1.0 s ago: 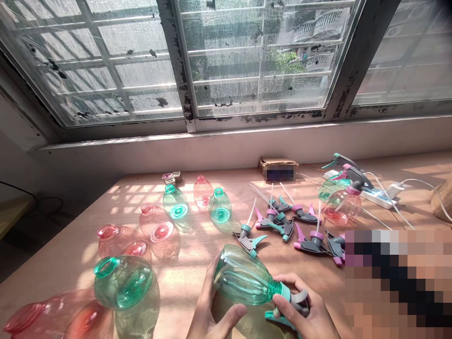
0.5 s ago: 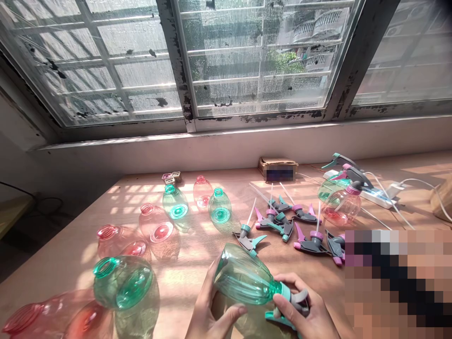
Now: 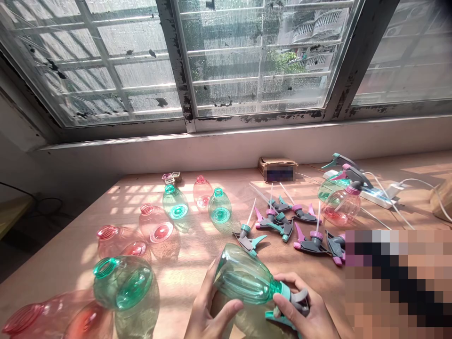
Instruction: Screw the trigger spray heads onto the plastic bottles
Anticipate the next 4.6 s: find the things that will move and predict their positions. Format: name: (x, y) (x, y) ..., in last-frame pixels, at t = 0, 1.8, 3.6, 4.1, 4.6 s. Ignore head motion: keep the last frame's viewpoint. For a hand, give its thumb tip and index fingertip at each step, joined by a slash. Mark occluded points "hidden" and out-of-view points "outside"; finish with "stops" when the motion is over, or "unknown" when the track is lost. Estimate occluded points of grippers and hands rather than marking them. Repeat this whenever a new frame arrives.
green plastic bottle: (244, 276) (246, 277) (244, 297) (247, 293) (251, 289)
grey and teal spray head: (291, 303) (294, 304) hidden hidden (311, 283)
right hand: (275, 292)/(271, 285) (277, 290)/(272, 297) unknown

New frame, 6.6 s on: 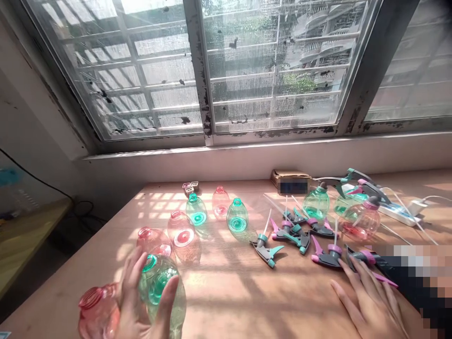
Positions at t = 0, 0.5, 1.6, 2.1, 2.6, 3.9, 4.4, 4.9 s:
green plastic bottle: (188, 275) (211, 274) (244, 268) (240, 268) (257, 274) (258, 277) (262, 271) (261, 271)
grey and teal spray head: (265, 251) (265, 251) (347, 278) (340, 284) (312, 287) (311, 300) stops
right hand: (338, 284)/(341, 259) (288, 284)/(286, 257) (358, 281)/(339, 278) (351, 277)/(335, 275) (318, 277)/(303, 288) (291, 294)/(291, 289) (290, 290)/(289, 282) (289, 291)/(289, 286)

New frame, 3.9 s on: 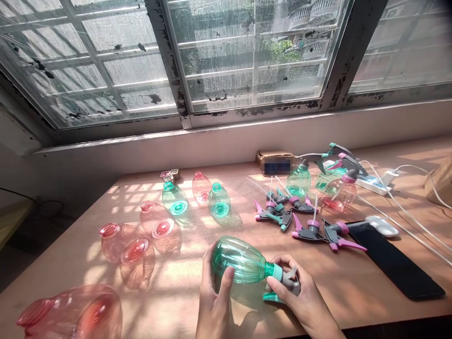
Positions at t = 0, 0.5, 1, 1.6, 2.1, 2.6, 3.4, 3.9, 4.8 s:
green plastic bottle: (239, 261) (243, 255) (242, 255) (242, 255) (244, 252) (240, 259) (240, 262) (243, 259) (242, 256)
left hand: (229, 263)/(216, 244) (228, 262)/(217, 244) (226, 260)/(216, 246) (212, 258)/(215, 245) (228, 262)/(220, 243) (231, 267)/(211, 245) (221, 264)/(213, 245) (230, 270)/(216, 244) (229, 267)/(220, 243)
right hand: (267, 276)/(270, 269) (267, 271)/(268, 263) (265, 273)/(268, 266) (267, 274)/(268, 268) (268, 270)/(269, 265) (267, 278)/(266, 269) (269, 281)/(266, 269) (272, 268)/(270, 260) (268, 270)/(270, 264)

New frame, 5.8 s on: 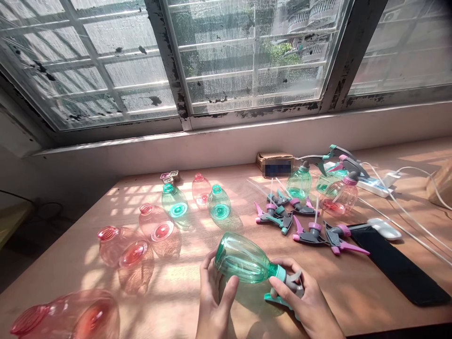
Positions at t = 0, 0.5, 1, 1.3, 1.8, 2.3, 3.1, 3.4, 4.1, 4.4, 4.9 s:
left hand: (231, 270)/(216, 250) (234, 269)/(216, 251) (231, 266)/(215, 255) (231, 266)/(219, 247) (232, 267)/(215, 253) (231, 268)/(218, 247) (231, 272)/(214, 251) (235, 271)/(221, 248) (242, 275)/(223, 248) stops

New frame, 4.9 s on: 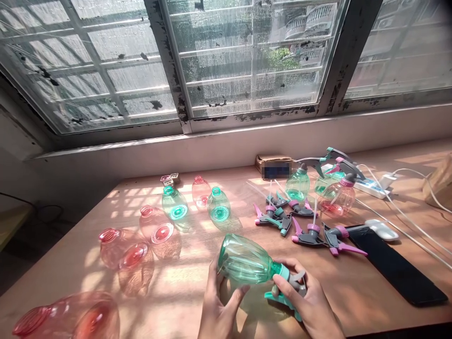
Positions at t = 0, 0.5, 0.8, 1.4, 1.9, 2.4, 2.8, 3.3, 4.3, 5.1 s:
left hand: (243, 279)/(222, 249) (237, 274)/(223, 251) (239, 277)/(223, 250) (240, 277)/(220, 248) (238, 275)/(221, 252) (236, 274)/(220, 256) (238, 276)/(221, 251) (236, 272)/(221, 250) (242, 278)/(219, 246) (242, 279)/(224, 247)

